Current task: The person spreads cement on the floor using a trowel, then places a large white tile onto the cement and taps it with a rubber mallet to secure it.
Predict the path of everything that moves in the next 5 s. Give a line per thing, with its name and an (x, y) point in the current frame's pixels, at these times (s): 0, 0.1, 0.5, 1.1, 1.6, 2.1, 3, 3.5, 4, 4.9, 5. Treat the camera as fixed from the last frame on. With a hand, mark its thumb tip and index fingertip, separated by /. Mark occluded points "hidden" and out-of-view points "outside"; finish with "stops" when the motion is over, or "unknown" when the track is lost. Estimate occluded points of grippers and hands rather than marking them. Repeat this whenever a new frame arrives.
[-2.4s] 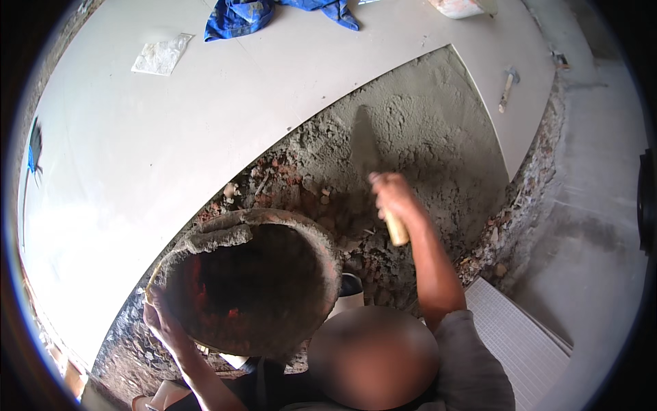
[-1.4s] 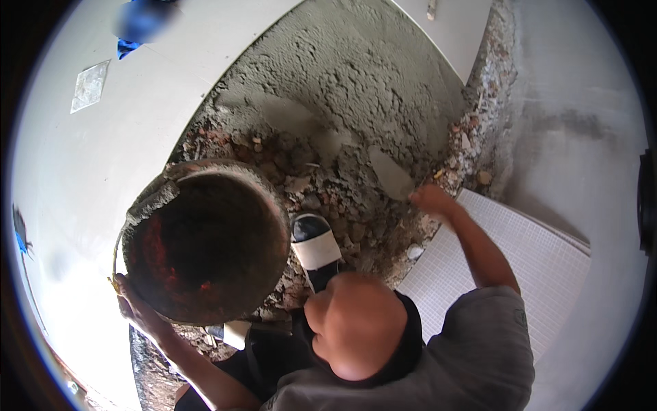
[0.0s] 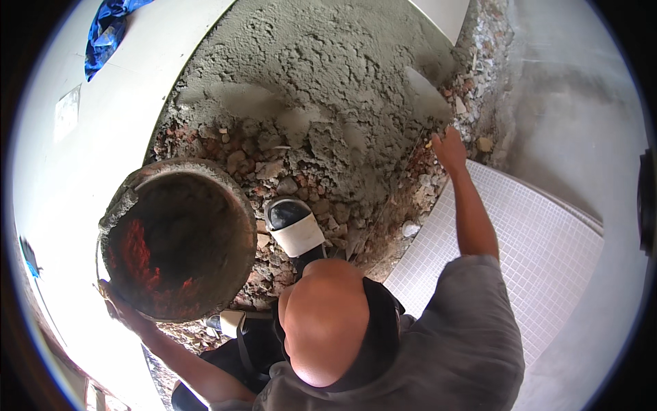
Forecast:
steel trowel with wooden handle: (435, 111) (434, 104) (378, 218) (440, 160) (403, 175) (418, 157) (396, 184) (436, 85) (411, 113) (472, 204) (469, 242)
cement-crusted bucket with yellow grip: (178, 240) (179, 241) (173, 241) (173, 244) (171, 259) (175, 259) (173, 265) (179, 260) (175, 257) stops
left hand: (110, 292)/(100, 283) (111, 293)/(101, 284) (98, 280)/(103, 278) (107, 290)/(97, 283) (107, 301)/(96, 294) (113, 300)/(99, 289) (109, 300)/(97, 290) (115, 298)/(100, 288) (112, 294)/(97, 285) (104, 293)/(115, 288) (111, 311)/(122, 310)
right hand: (437, 134)/(446, 132) (427, 133)/(439, 133) (373, 242)/(381, 239) (424, 179)/(434, 183) (400, 194)/(408, 198) (404, 182)/(411, 183) (402, 211)/(411, 212) (429, 108)/(438, 105) (406, 143)/(418, 138) (447, 236)/(452, 237) (445, 282)/(451, 282)

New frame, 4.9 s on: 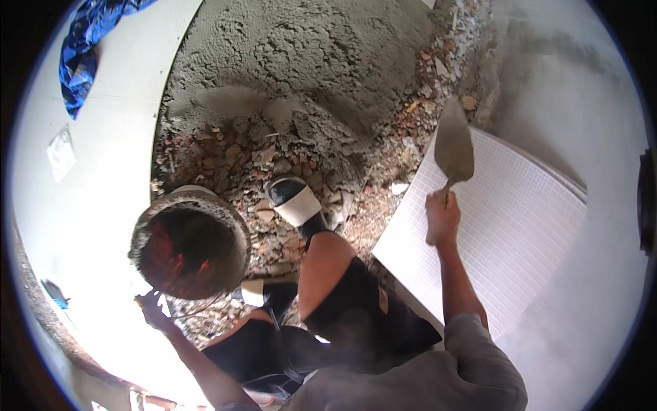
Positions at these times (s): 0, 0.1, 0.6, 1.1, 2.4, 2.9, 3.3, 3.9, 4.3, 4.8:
steel trowel with wooden handle: (452, 167) (449, 203) (424, 353) (346, 389) (339, 390) (306, 374) (342, 323) (444, 49) (426, 95) (381, 140)
cement-crusted bucket with yellow grip: (191, 244) (189, 245) (185, 238) (176, 228) (282, 340) (269, 335) (269, 335) hidden hidden hidden
left hand: (138, 298)/(146, 290) (148, 311)/(157, 307) (181, 302)/(191, 299) (173, 293)/(175, 285) (209, 382)/(191, 358) (87, 341)/(68, 316) (50, 251)/(49, 242) (90, 236)/(87, 239) (90, 192)/(87, 194) (133, 31)/(131, 27)
right hand: (429, 197)/(435, 197) (429, 239)/(435, 239) (404, 375)/(409, 375) (333, 410)/(334, 410) (322, 406)/(313, 405) (290, 382)/(283, 379) (333, 350)/(332, 348) (438, 62)/(431, 71) (426, 114)/(423, 125) (385, 156)/(383, 168)

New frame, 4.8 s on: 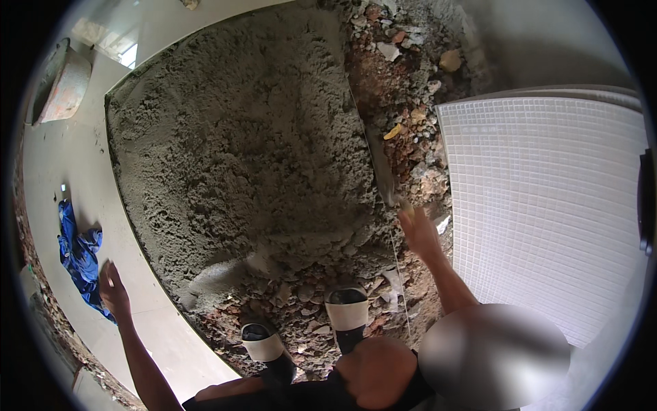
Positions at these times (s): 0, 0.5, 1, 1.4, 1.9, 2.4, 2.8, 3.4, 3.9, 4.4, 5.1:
steel trowel with wooden handle: (388, 190) (389, 164) (390, 166) (370, 218) (376, 131) (400, 149) (429, 251) (356, 103) (392, 148) (365, 167) (385, 228)
left hand: (110, 268)/(107, 262) (131, 272)/(127, 265) (130, 272)/(127, 265) (134, 277)/(132, 268) (133, 276)/(132, 268) (133, 278)/(130, 269) (133, 277)/(131, 269) (141, 302)/(139, 295) (136, 291)/(135, 284) (136, 264)/(136, 256) (134, 295)/(132, 286)
right hand: (401, 209)/(410, 216) (419, 180)/(422, 190) (417, 191)/(426, 188) (396, 228)/(405, 224) (397, 142)/(409, 155) (426, 158)/(430, 169) (452, 266)/(452, 274) (380, 114)/(397, 119) (418, 150)/(428, 165) (392, 182)/(393, 189) (388, 248)/(398, 238)

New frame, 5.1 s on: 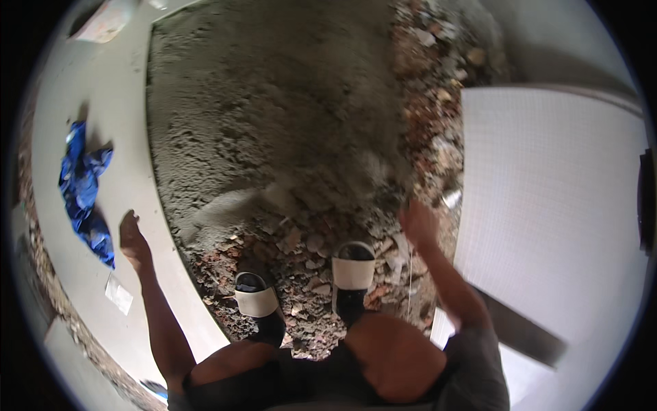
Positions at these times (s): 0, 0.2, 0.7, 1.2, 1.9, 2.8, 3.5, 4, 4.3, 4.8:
steel trowel with wooden handle: (400, 190) (401, 201) (416, 142) (383, 184) (354, 216) (343, 223) (212, 171) (201, 59) (177, 42) (168, 41)
left hand: (130, 220)/(130, 211) (141, 258)/(137, 256) (133, 204)/(117, 203) (129, 193)/(112, 189) (151, 219)/(130, 210) (144, 180)/(126, 169) (148, 184)/(128, 171) stops
right hand: (401, 209)/(411, 203) (405, 221)/(415, 216) (411, 179)/(425, 171) (371, 216)/(386, 213) (345, 245)/(361, 237) (322, 250)/(326, 243) (211, 194)/(215, 199) (200, 67)/(200, 83) (179, 46)/(187, 57) (171, 41)/(188, 43)

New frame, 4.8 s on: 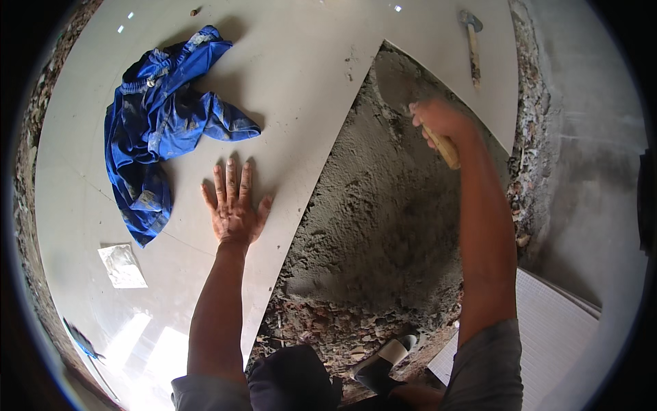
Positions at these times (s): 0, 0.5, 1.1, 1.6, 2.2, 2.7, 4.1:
steel trowel with wooden handle: (404, 98) (408, 126) (408, 96) (428, 94) (423, 101) (453, 123) (475, 150)
right hand: (412, 105)/(418, 123) (426, 147)/(436, 151) (418, 105)/(416, 119) (431, 106)/(441, 112) (431, 116)/(435, 120) (459, 138)/(463, 145) (480, 162)/(483, 167)

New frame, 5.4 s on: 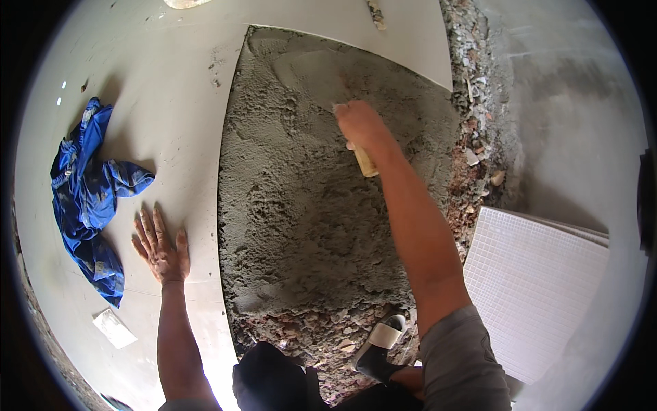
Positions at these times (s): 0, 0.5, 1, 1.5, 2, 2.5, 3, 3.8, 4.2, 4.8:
steel trowel with wooden handle: (331, 96) (461, 146) (398, 139) (435, 125) (429, 108) (420, 108) (448, 128) (281, 65) (282, 222) (351, 165)
right hand: (341, 118)/(347, 112) (460, 165)/(460, 171) (416, 156)/(426, 157) (440, 141)/(441, 151) (424, 116)/(419, 124) (415, 113)/(409, 117) (441, 140)/(445, 143) (290, 76)/(307, 85) (306, 243)/(325, 241) (370, 197)/(376, 200)

